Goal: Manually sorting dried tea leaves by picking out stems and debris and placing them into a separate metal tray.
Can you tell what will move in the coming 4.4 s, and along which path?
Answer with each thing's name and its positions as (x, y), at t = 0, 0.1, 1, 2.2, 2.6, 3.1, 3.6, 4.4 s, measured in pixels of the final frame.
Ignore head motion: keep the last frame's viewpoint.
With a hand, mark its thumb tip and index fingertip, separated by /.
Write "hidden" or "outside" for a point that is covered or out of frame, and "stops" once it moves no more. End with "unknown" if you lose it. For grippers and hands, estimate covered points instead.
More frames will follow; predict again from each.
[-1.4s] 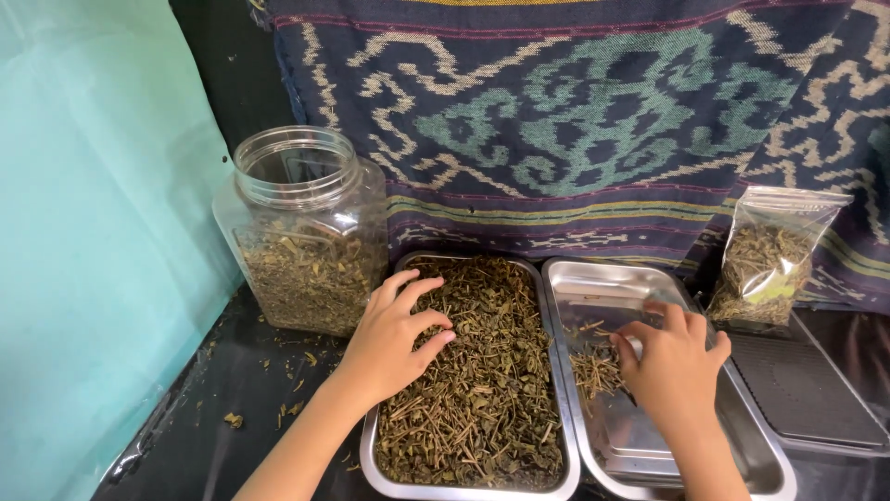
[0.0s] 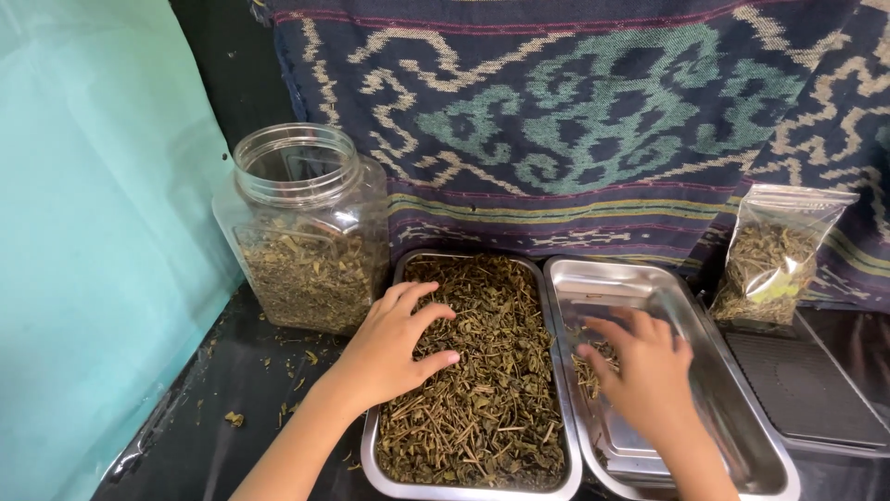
left hand: (455, 359)/(455, 319) (456, 363)/(449, 311) (422, 432)/(424, 395) (494, 344)/(496, 327) (484, 342)/(490, 328) (481, 351)/(479, 312) (468, 336)/(459, 312) (485, 356)/(475, 304)
right hand: (581, 349)/(588, 319) (555, 364)/(551, 335) (474, 444)/(475, 389) (519, 346)/(516, 337) (510, 349)/(512, 340) (530, 336)/(531, 328) (536, 343)/(532, 336) (573, 332)/(581, 301)

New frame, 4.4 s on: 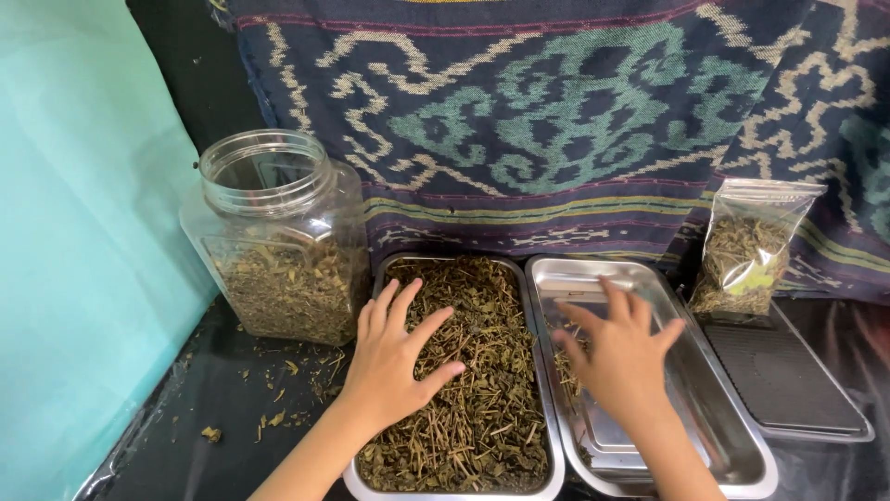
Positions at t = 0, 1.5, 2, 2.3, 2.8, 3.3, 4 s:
left hand: (462, 361)/(451, 309) (429, 324)/(431, 319) (456, 308)/(445, 281) (482, 266)/(471, 254) (493, 255)/(491, 281) (461, 298)/(492, 288) (462, 276)/(476, 275)
right hand: (551, 333)/(558, 301) (500, 343)/(487, 338) (506, 332)/(501, 313) (510, 335)/(508, 312) (508, 328)/(503, 308) (510, 325)/(504, 313) (501, 335)/(490, 284)

